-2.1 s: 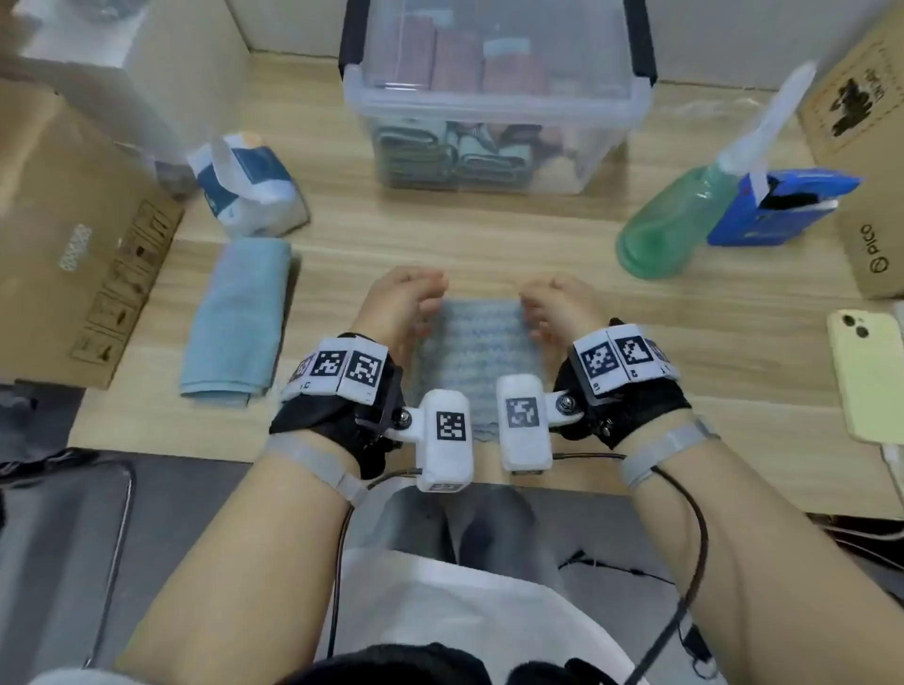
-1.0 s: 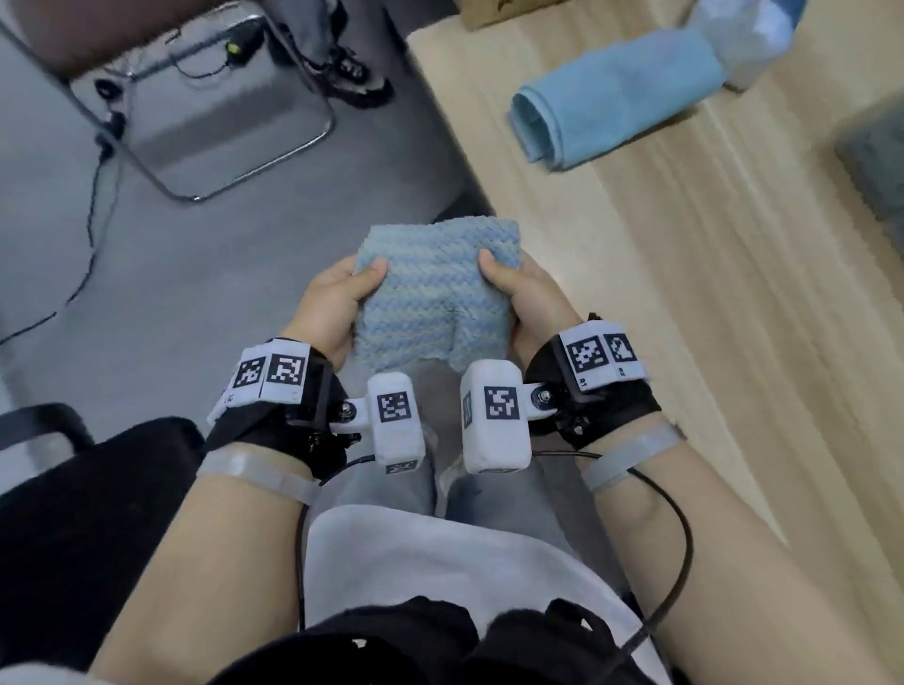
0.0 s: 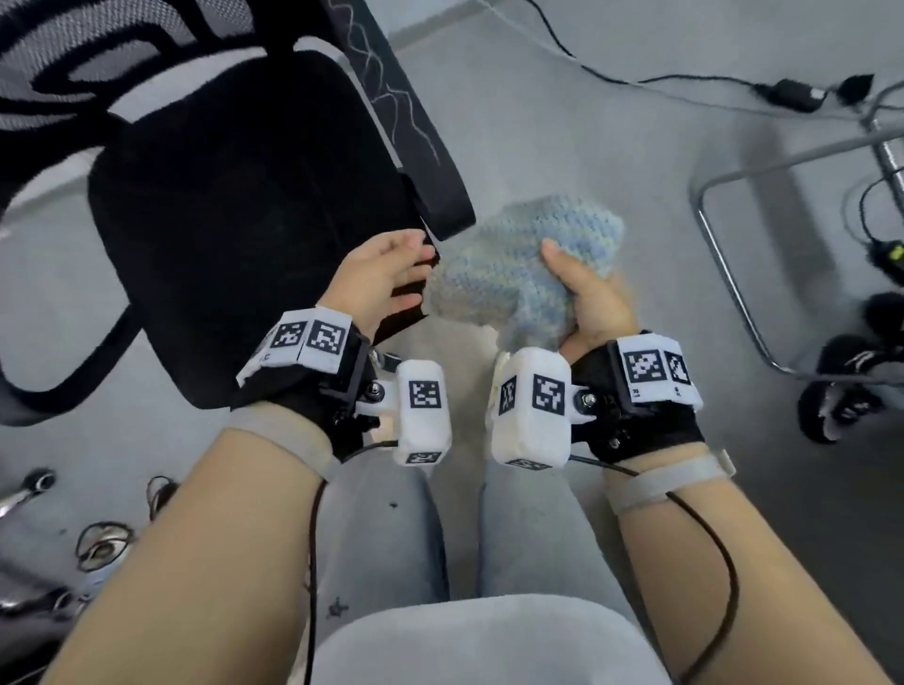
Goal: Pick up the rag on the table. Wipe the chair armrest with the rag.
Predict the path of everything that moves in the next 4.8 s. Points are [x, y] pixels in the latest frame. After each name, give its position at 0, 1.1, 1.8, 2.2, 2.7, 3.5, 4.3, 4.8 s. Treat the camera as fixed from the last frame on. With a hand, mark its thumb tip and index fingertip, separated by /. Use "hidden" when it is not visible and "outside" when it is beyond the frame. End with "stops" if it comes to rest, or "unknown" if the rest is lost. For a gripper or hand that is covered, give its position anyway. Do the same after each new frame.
blue and yellow striped rag: [523, 266] [442, 222] [415, 217] [422, 202] [406, 231] [410, 185] [400, 107] [420, 188]
black mesh office chair: [254, 219] [258, 231] [244, 256] [248, 254] [255, 249] [258, 244] [258, 232] [268, 229]
left hand: [418, 238]/[430, 232] [369, 377]/[358, 390] [362, 381]/[364, 377] [361, 379]/[364, 379] [381, 362]/[387, 360] [403, 332]/[413, 324] [403, 325]/[402, 323] [424, 309]/[422, 311]
right hand: [524, 241]/[526, 248] [429, 232]/[428, 247] [391, 268]/[388, 219] [402, 234]/[392, 190] [394, 283]/[369, 242] [421, 239]/[387, 200] [398, 153]/[385, 98] [424, 247]/[397, 206]

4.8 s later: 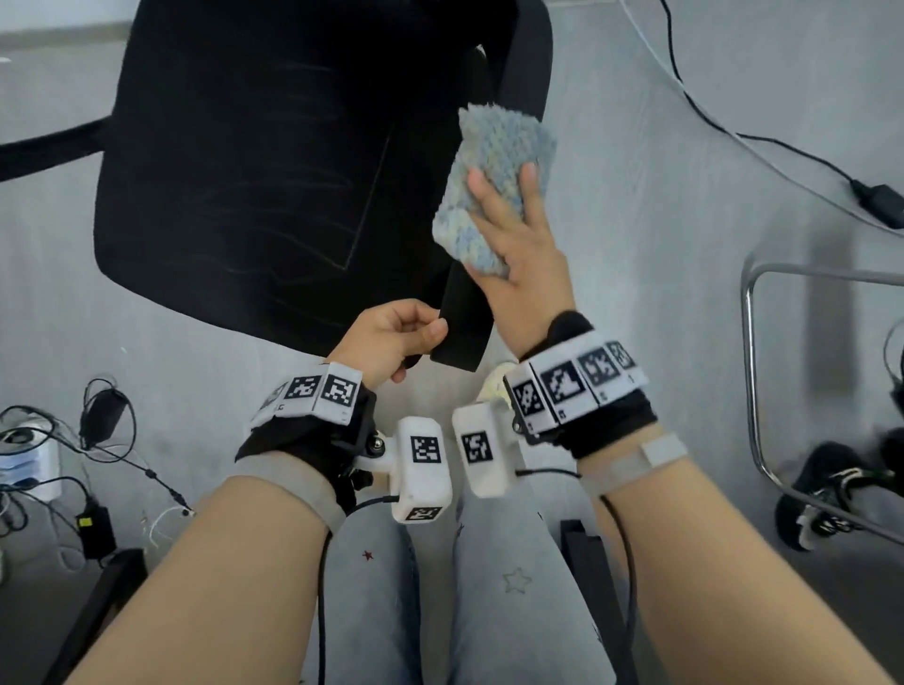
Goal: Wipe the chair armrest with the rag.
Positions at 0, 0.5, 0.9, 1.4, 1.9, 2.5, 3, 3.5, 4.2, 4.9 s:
blue and yellow striped rag: [492, 181] [583, 203] [275, 255] outside outside outside outside outside outside outside
black mesh office chair: [290, 162] [344, 192] [286, 181] [286, 181] [272, 180] [269, 176] [274, 183] [279, 185] [260, 184] [272, 185]
left hand: [444, 323]/[441, 327] [528, 314]/[547, 303] [190, 238]/[207, 212] outside outside outside [2, 281]/outside [2, 294]/outside outside outside
right hand: [471, 254]/[455, 192] [562, 257]/[573, 190] [290, 195]/[277, 233] outside outside outside outside outside outside outside

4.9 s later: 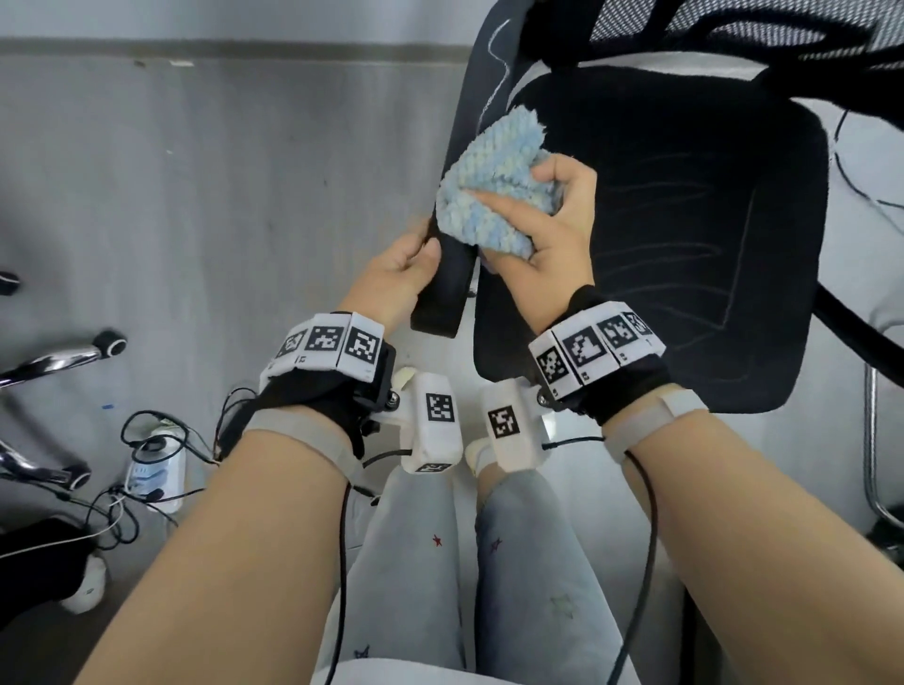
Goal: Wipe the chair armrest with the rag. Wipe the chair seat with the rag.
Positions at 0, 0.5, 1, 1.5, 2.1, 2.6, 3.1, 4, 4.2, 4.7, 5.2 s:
blue and yellow striped rag: [494, 181] [493, 228] [429, 161] [449, 137] [444, 98] [446, 140] [436, 202] [646, 302] [747, 263] [658, 253] [665, 229]
black mesh office chair: [657, 233] [632, 234] [624, 235] [635, 223] [636, 212] [645, 228] [634, 241] stops
left hand: [440, 243]/[447, 220] [437, 326]/[438, 284] [419, 287]/[423, 235] [419, 276]/[418, 214] [418, 282]/[417, 225] [400, 273]/[433, 292] [393, 247]/[434, 270] [522, 266]/[478, 183] [538, 313]/[513, 258] [494, 351]/[496, 294] [494, 349]/[498, 302]
right hand: [475, 238]/[470, 188] [476, 277]/[474, 238] [432, 204]/[406, 157] [446, 139]/[455, 119] [440, 105]/[444, 88] [435, 172]/[435, 127] [430, 224]/[423, 173] [660, 293]/[642, 291] [746, 256]/[730, 261] [597, 282]/[611, 234] [628, 265]/[639, 219]

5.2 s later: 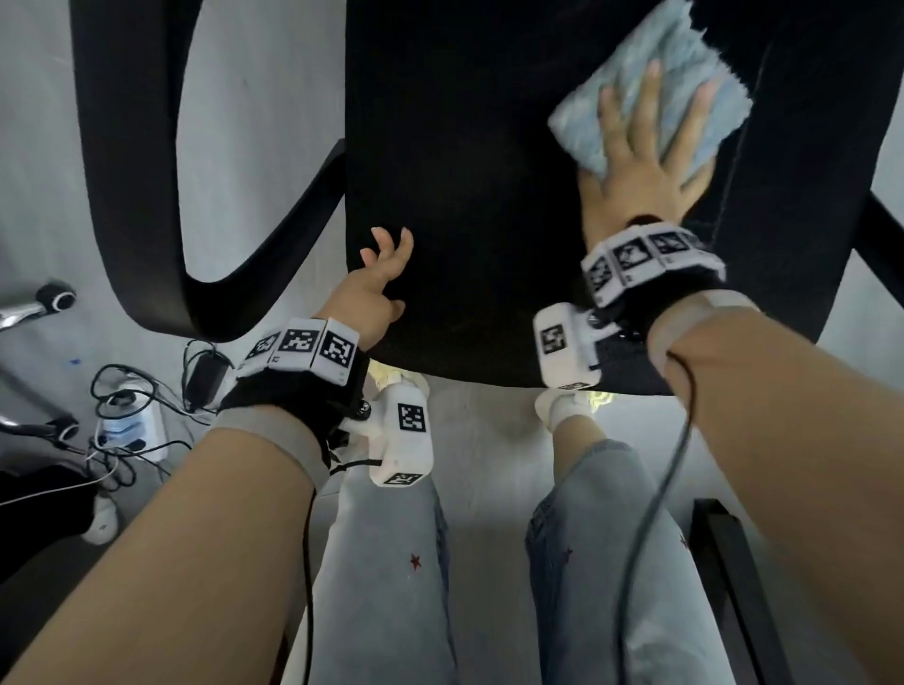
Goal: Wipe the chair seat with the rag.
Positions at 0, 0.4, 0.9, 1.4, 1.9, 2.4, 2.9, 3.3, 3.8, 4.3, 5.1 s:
blue and yellow striped rag: [650, 99] [553, 136] [550, 191] [566, 208] [665, 184] [745, 178] [791, 200] [733, 239] [767, 256] [785, 272] [614, 263]
black mesh office chair: [593, 127] [593, 127] [593, 127] [593, 127] [593, 127] [595, 149] [591, 140] [583, 151] [573, 149] [572, 141] [572, 141]
left hand: [397, 305]/[408, 235] [406, 313]/[407, 240] [388, 337]/[403, 242] [392, 343]/[402, 245] [419, 331]/[402, 239] [524, 333]/[525, 242] [532, 329]/[531, 247] [525, 331]/[528, 250] [530, 331]/[527, 249] [519, 327]/[527, 254] [528, 324]/[535, 260]
right hand: [593, 166]/[609, 85] [548, 203]/[512, 146] [569, 248]/[518, 195] [575, 264]/[536, 218] [647, 257]/[609, 190] [697, 245]/[677, 182] [719, 261]/[730, 178] [714, 303]/[682, 253] [704, 337]/[706, 258] [745, 344]/[743, 264] [696, 318]/[628, 315]

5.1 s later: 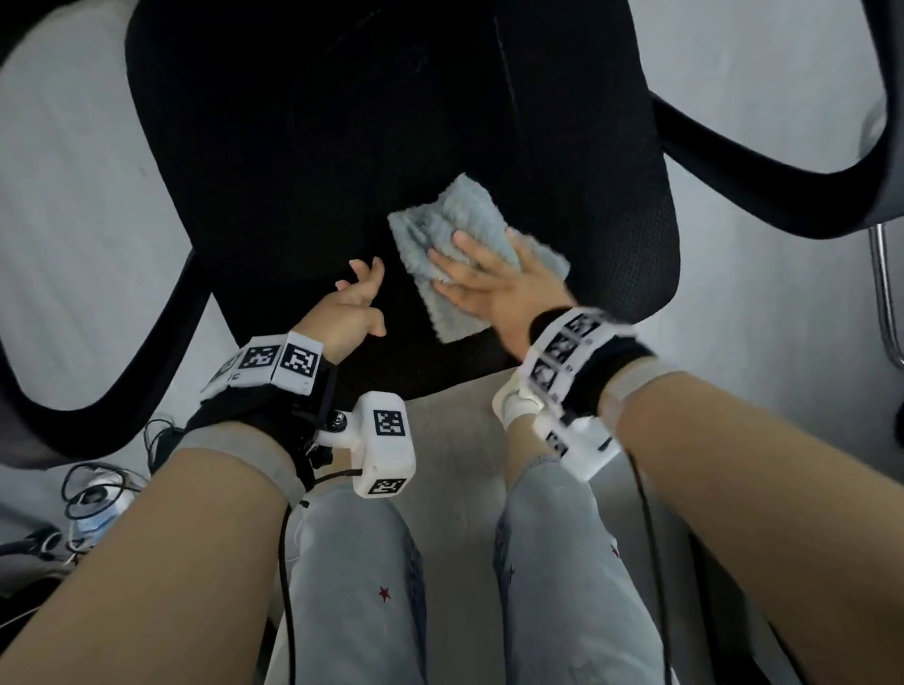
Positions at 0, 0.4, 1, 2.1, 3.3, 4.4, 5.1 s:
blue and yellow striped rag: [463, 257] [424, 230] [499, 70] outside outside [531, 103] [539, 6]
left hand: [382, 333]/[386, 271] [401, 294]/[328, 216] [413, 268]/[270, 209] [415, 268]/[277, 209] [410, 275]/[266, 203] [414, 259]/[274, 201] [414, 263]/[277, 206]
right hand: [545, 289]/[497, 301] [439, 281]/[386, 241] [516, 150]/[457, 85] [441, 106]/[415, 1] [457, 58]/outside [536, 180]/[493, 96] [524, 105]/[489, 10]

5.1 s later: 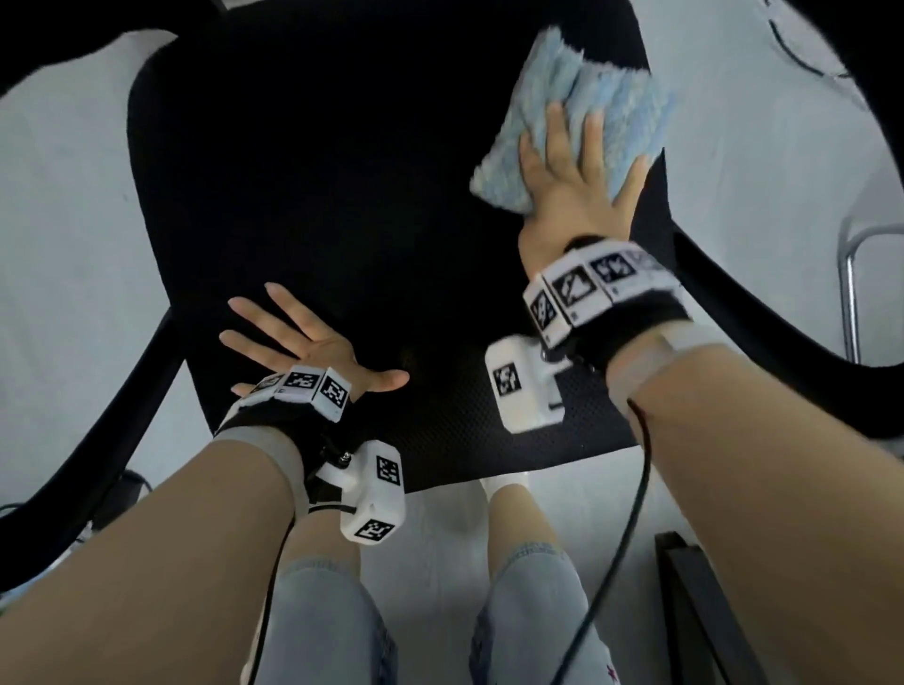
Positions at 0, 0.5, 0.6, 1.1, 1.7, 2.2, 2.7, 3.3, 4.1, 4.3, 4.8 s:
blue and yellow striped rag: [576, 130] [638, 306] [637, 309] [580, 113] [576, 183] [578, 169] [542, 27] [538, 140] [447, 337] [497, 318] [370, 400]
black mesh office chair: [395, 226] [395, 226] [395, 226] [395, 226] [395, 226] [395, 226] [395, 226] [395, 226] [395, 226] [395, 226] [417, 239]
left hand: [420, 358]/[277, 286] [404, 373]/[269, 264] [410, 375]/[287, 252] [480, 364]/[376, 241] [488, 347]/[370, 234] [482, 352]/[374, 237] [483, 354]/[375, 235] [486, 355]/[374, 232] [291, 420]/[168, 381] [263, 419]/[225, 400] [265, 421]/[213, 406]
right hand: [551, 218]/[524, 124] [615, 382]/[600, 296] [611, 384]/[599, 300] [552, 201]/[528, 102] [536, 259]/[531, 172] [545, 242]/[530, 154] [476, 86]/[481, 23] [542, 211]/[496, 130] [437, 404]/[384, 327] [517, 386]/[460, 316] [398, 456]/[328, 414]

